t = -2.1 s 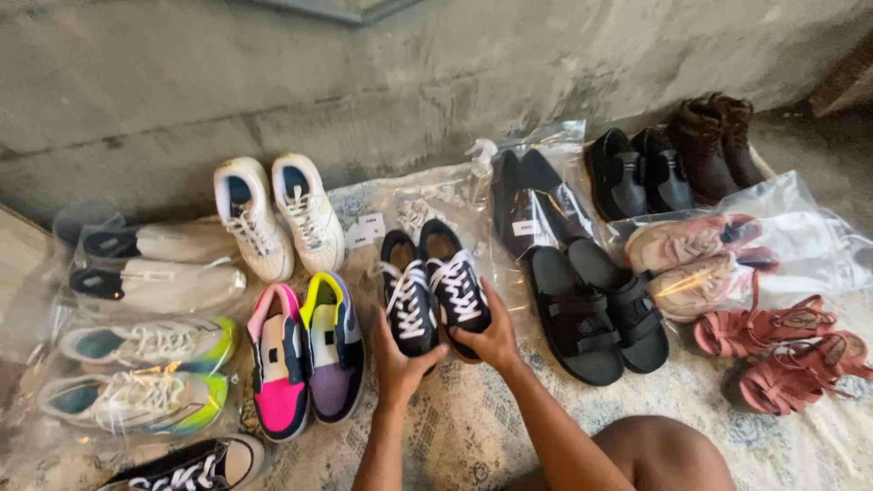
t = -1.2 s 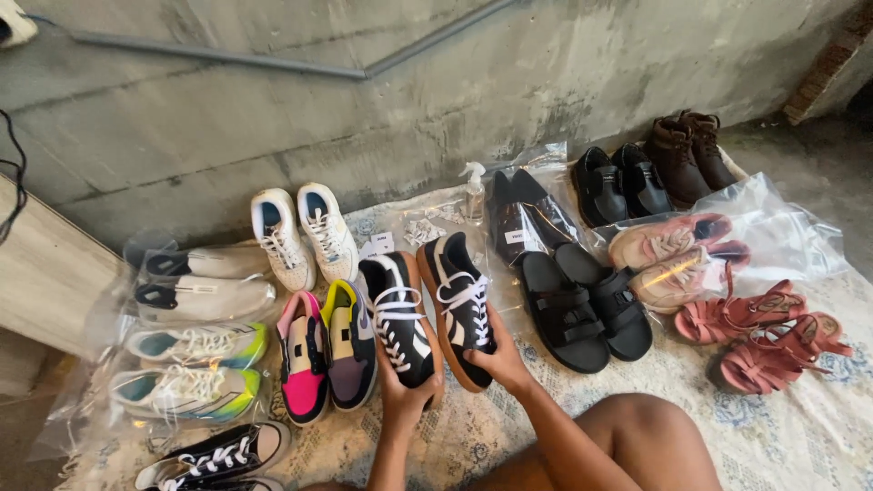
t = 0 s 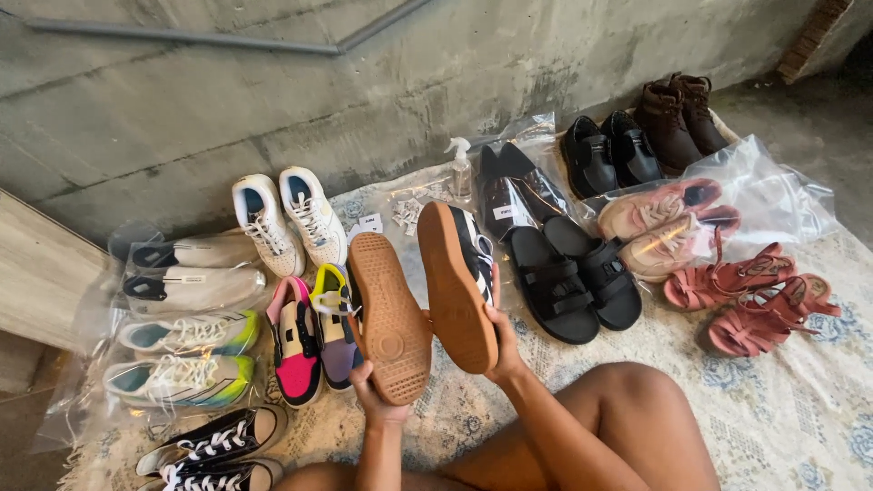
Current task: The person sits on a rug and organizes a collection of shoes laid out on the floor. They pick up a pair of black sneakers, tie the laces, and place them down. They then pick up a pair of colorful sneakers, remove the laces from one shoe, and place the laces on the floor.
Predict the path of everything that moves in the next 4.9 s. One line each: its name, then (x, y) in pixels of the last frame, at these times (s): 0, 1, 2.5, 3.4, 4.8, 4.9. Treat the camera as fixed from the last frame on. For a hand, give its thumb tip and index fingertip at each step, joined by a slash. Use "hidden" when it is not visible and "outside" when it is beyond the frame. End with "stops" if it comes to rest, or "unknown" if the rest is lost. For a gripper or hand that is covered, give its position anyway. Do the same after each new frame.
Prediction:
black sneaker with white laces: (389, 318) (412, 332) (416, 340) stops
black sneaker with white laces: (460, 286) (454, 326) (460, 330) stops
left hand: (370, 362)/(385, 325) (446, 372)/(415, 327) (390, 335)/(378, 327) (404, 318)/(398, 319) (427, 297)/(411, 273) (429, 297)/(414, 275)
right hand: (482, 312)/(490, 264) (444, 370)/(456, 316) (441, 320)/(444, 308) (426, 319)/(421, 320) (461, 252)/(458, 250) (459, 250)/(455, 246)

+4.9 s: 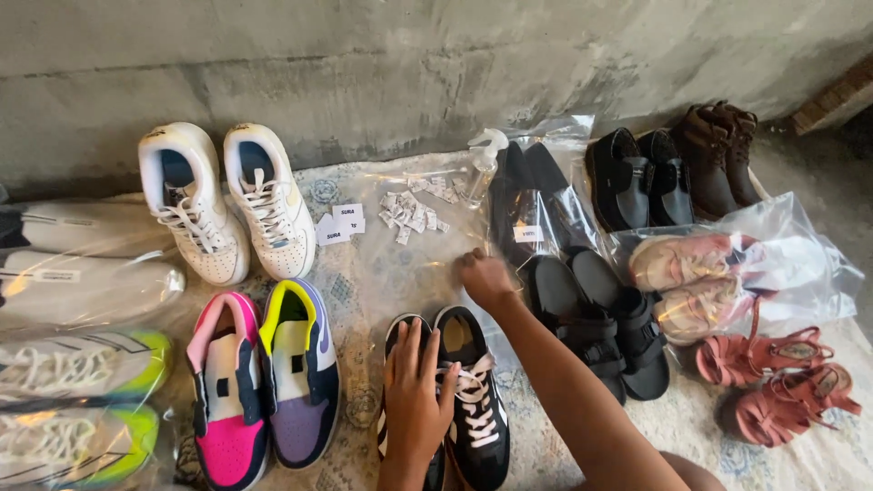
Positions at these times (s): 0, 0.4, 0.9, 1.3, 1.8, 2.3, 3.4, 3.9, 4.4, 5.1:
small white sachet: hidden hidden hidden (459, 239) (440, 338) (415, 357) hidden hidden hidden hidden
small white sachet: hidden hidden hidden hidden hidden hidden hidden hidden (444, 212) (456, 247)
left hand: (457, 367)/(438, 332) (448, 356)/(427, 327) (445, 352)/(426, 323) (437, 348)/(419, 319) (435, 346)/(433, 332) (409, 352)/(413, 350) (409, 346)/(400, 350) (410, 344)/(400, 346) stops
right hand: (468, 271)/(464, 264) (459, 226)/(451, 216) (457, 234)/(453, 224) (453, 228)/(452, 225) (448, 346)/(433, 338) (450, 356)/(444, 327) (446, 226)/(457, 225) (455, 238)/(458, 241) (439, 222)/(445, 207) (456, 242)/(458, 244)

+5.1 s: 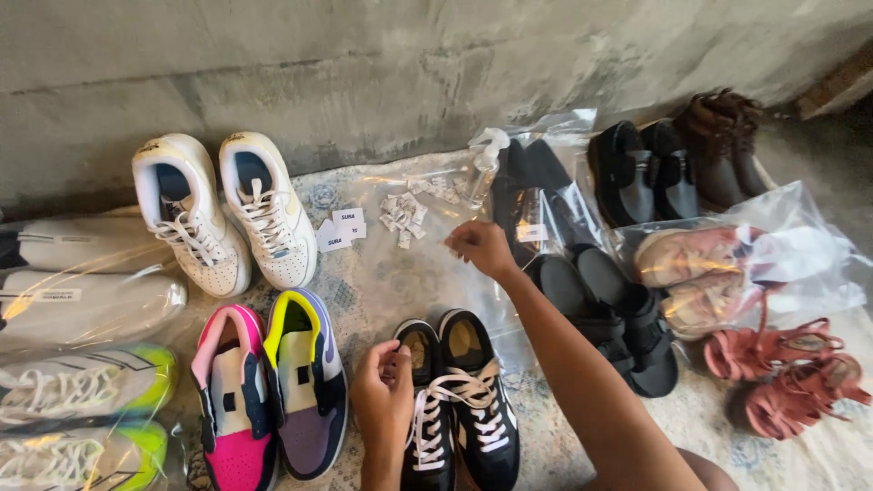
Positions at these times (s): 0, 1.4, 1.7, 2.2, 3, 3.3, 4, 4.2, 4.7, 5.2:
black sneaker with white laces: (426, 413) (426, 413) (426, 413) (427, 419) (420, 378) (427, 352) (426, 355) (419, 372) stops
black sneaker with white laces: (479, 401) (479, 401) (479, 401) (482, 404) (472, 365) (482, 339) (481, 344) (472, 358) stops
small white sachet: (452, 248) (474, 354) hidden hidden hidden hidden hidden hidden hidden hidden
left hand: (408, 353)/(400, 347) (441, 366)/(438, 366) (443, 382)/(380, 348) (451, 418)/(393, 354) (450, 383)/(390, 338) (460, 389)/(405, 347) (457, 391)/(404, 346) (445, 389)/(393, 340) (439, 374)/(391, 340) (445, 361)/(391, 330)
right hand: (451, 243)/(454, 245) (475, 347)/(472, 331) (479, 388)/(491, 329) (464, 420)/(493, 337) (462, 382)/(496, 314) (467, 378)/(525, 318) (469, 386)/(526, 322) (460, 384)/(501, 308) (447, 369)/(483, 306) (486, 190)/(521, 157)

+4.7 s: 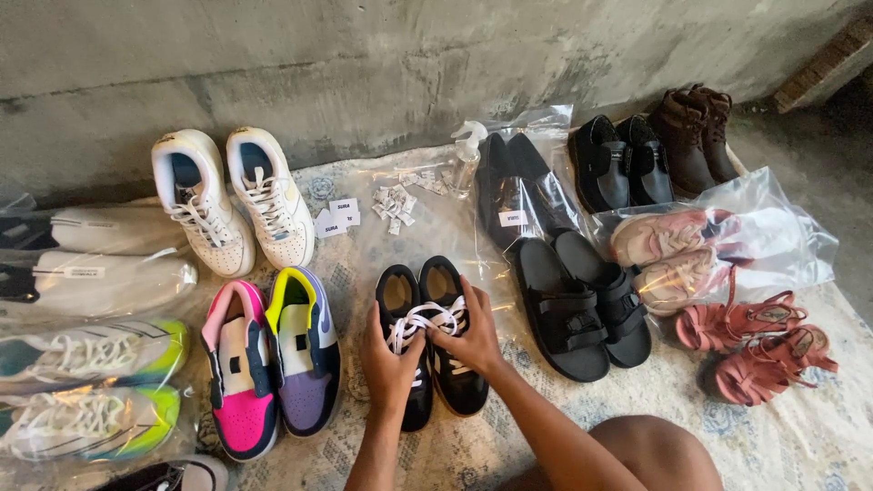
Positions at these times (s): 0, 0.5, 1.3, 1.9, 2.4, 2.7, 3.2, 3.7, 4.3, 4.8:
clear spray bottle: (465, 160) (465, 160) (503, 177) (540, 431) (539, 441) (553, 380) (497, 189) (470, 148) (472, 151) (473, 156)
left hand: (421, 335)/(378, 304) (426, 322)/(378, 296) (428, 326)/(380, 298) (382, 341)/(354, 314) (340, 343)/(331, 314) (388, 329)/(373, 307) (424, 334)/(379, 311) (428, 324)/(383, 302) stops
right hand: (429, 332)/(463, 276) (468, 176)/(499, 145) (495, 159)/(497, 147) (515, 407)/(522, 400) (502, 428)/(524, 417) (524, 365)/(546, 342) (483, 166)/(504, 168) (465, 122)/(469, 122) (462, 123)/(466, 125) (456, 257)/(470, 227)

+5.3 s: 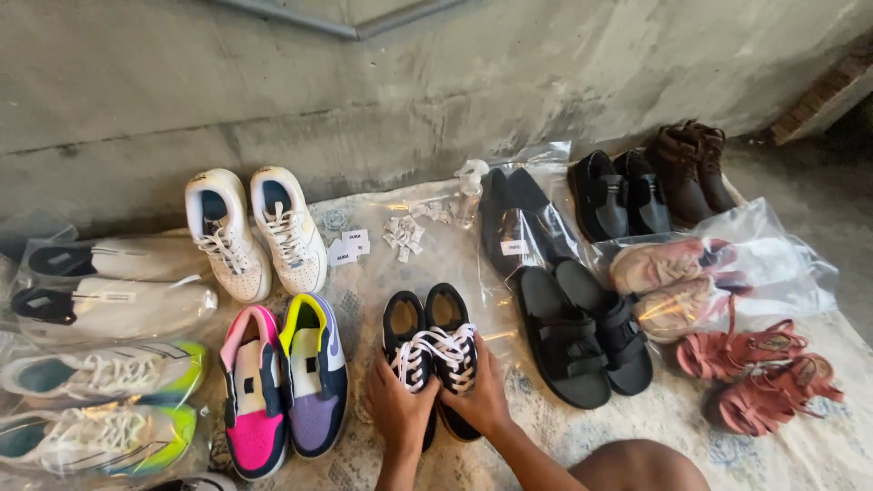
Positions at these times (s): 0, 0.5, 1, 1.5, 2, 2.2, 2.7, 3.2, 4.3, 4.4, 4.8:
black sneaker with white laces: (409, 366) (401, 361) (407, 366) (412, 331) (415, 304) stops
black sneaker with white laces: (454, 357) (458, 345) (462, 352) (455, 317) (455, 296) stops
pink-toed colorful sneaker: (254, 391) (254, 391) (254, 391) (254, 391) (254, 391) (254, 391) (254, 391) (254, 391) (245, 381) (252, 376) (265, 375)
left hand: (435, 380)/(380, 352) (408, 371)/(386, 347) (430, 380)/(391, 353) (439, 344)/(393, 318) (440, 313)/(396, 291) (446, 329)/(397, 300) (411, 472)/(390, 417) outside/(388, 435) (249, 369)/(199, 355) (253, 370)/(197, 362) (275, 382)/(228, 379)
right hand: (441, 390)/(476, 334) (471, 375)/(468, 343) (451, 391)/(489, 326) (445, 351)/(476, 292) (442, 321)/(477, 272) (446, 337)/(480, 279) (461, 388)/(480, 336) (457, 420)/(457, 382) (272, 375)/(312, 325) (265, 378)/(317, 326) (274, 383)/(321, 329)

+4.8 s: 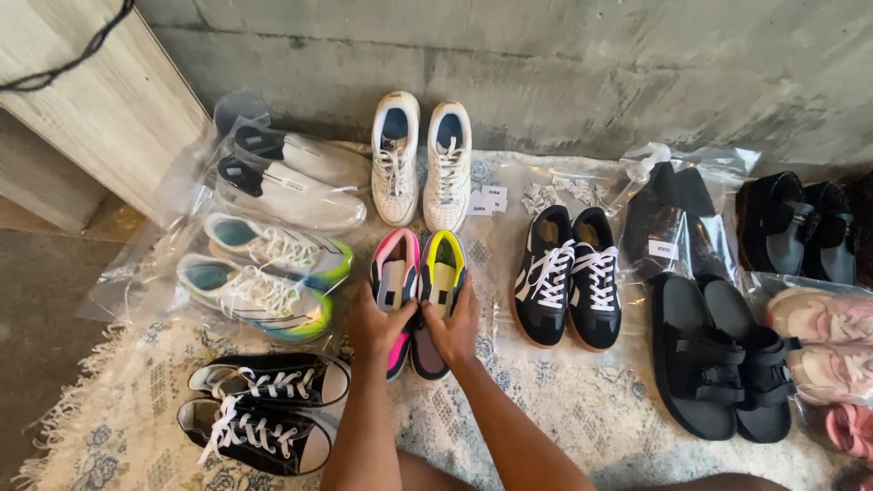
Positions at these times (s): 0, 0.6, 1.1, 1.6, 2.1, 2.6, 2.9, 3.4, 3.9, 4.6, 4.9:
pink-toed colorful sneaker: (394, 297) (453, 370) (519, 423) (531, 430) (531, 435) (532, 433) (507, 429) (515, 444) (549, 461) (567, 461) (567, 461)
purple-toed sneaker with neon yellow collar: (439, 301) (507, 365) (577, 429) (589, 435) (584, 437) (587, 434) (553, 399) (523, 385) (551, 398) (557, 394) (557, 394)
left hand: (416, 305)/(375, 290) (483, 374)/(438, 351) (560, 449)/(511, 417) (580, 458)/(518, 414) (573, 461)/(522, 427) (575, 460)/(524, 425) (547, 436)/(488, 424) (543, 450)/(470, 433) outside/(530, 471) (604, 417)/(566, 373) (583, 296)/(538, 262)
right hand: (421, 305)/(469, 270) (491, 385)/(539, 328) (561, 456)/(626, 394) (575, 460)/(639, 394) (569, 463)/(633, 400) (575, 467)/(639, 399) (548, 438)/(577, 350) (532, 420)/(510, 342) (568, 437)/(528, 369) (613, 340)/(615, 308) (600, 297)/(641, 265)

